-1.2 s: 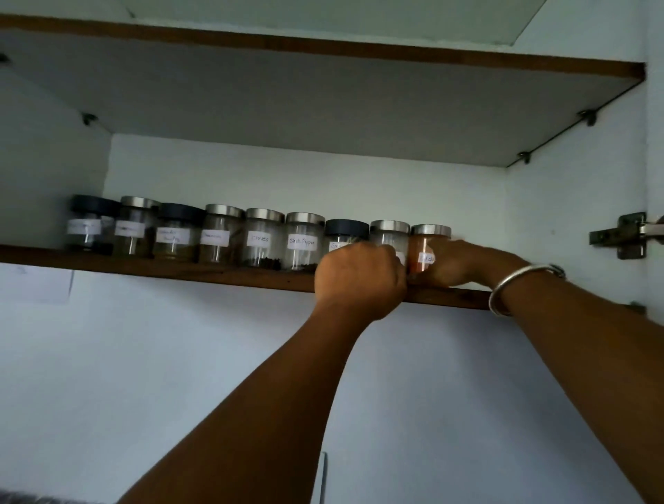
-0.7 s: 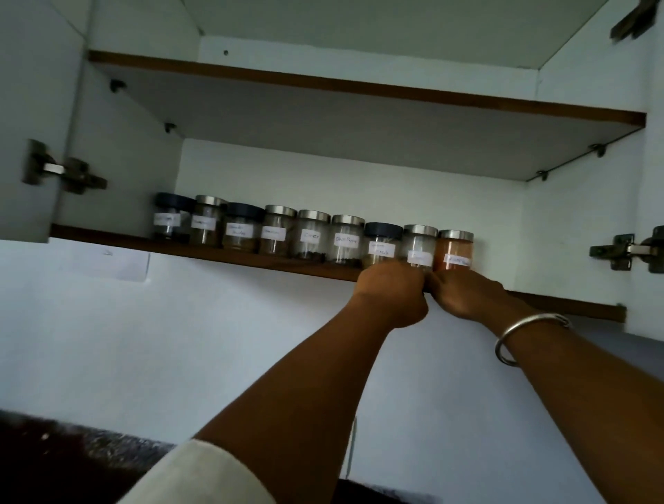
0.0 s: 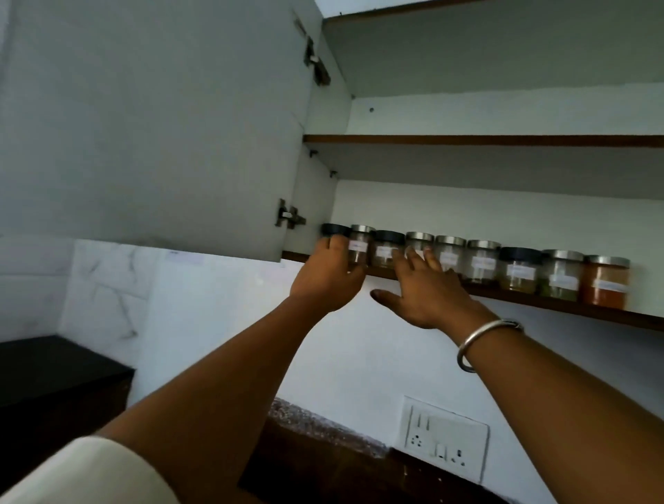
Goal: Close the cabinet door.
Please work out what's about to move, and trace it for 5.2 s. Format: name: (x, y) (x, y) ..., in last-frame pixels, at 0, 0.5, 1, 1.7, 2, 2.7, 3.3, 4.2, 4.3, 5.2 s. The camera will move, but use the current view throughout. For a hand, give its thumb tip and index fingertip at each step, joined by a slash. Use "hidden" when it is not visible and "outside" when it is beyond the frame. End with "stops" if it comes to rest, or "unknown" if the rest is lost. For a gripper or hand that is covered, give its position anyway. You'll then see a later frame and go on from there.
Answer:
wood-grain cabinet door, white inside: (145, 119) (145, 119) (60, 23) (97, 44) (140, 45) (341, 131) (370, 172) (360, 186) (451, 192) (451, 192)
left hand: (362, 260)/(348, 237) (167, 244)/(140, 218) outside (2, 188)/outside (47, 197)/(50, 193) (405, 261)/(369, 179) (487, 288)/(465, 231) (484, 301)/(469, 250) (483, 311)/(470, 253) (561, 394)/(548, 280)
right hand: (372, 287)/(393, 244) (195, 295)/(233, 234) outside/(49, 153) (12, 235)/(5, 155) (56, 220)/(67, 160) (373, 286)/(388, 210) (460, 301)/(476, 253) (457, 311)/(471, 270) (455, 316)/(471, 271) (564, 371)/(630, 290)

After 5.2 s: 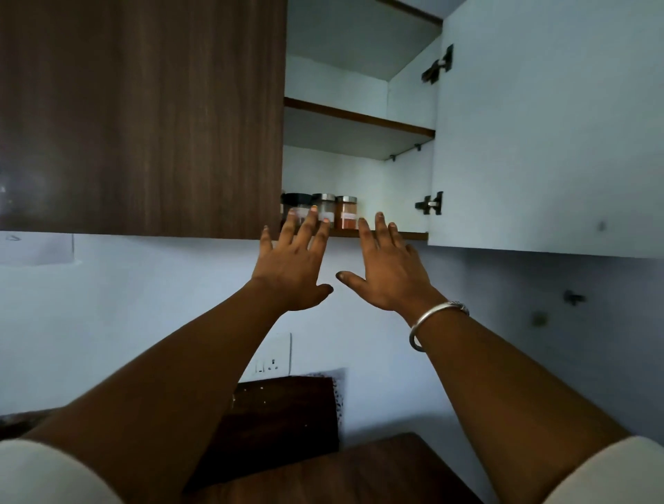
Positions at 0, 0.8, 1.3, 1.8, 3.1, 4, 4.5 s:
wood-grain cabinet door, white inside: (555, 119) (555, 119) (574, 116) (572, 122) (410, 142) (368, 160) (384, 159)
left hand: (337, 281)/(326, 212) (568, 292)/(572, 213) (643, 272)/(659, 202) (641, 263)/outside (314, 252)/(313, 199) (260, 267)/(244, 221) (264, 252)/(232, 199)
right hand: (338, 267)/(362, 213) (550, 260)/(584, 207) (623, 251)/outside (636, 229)/(653, 214) (295, 243)/(317, 197) (265, 250)/(283, 214) (273, 254)/(298, 205)

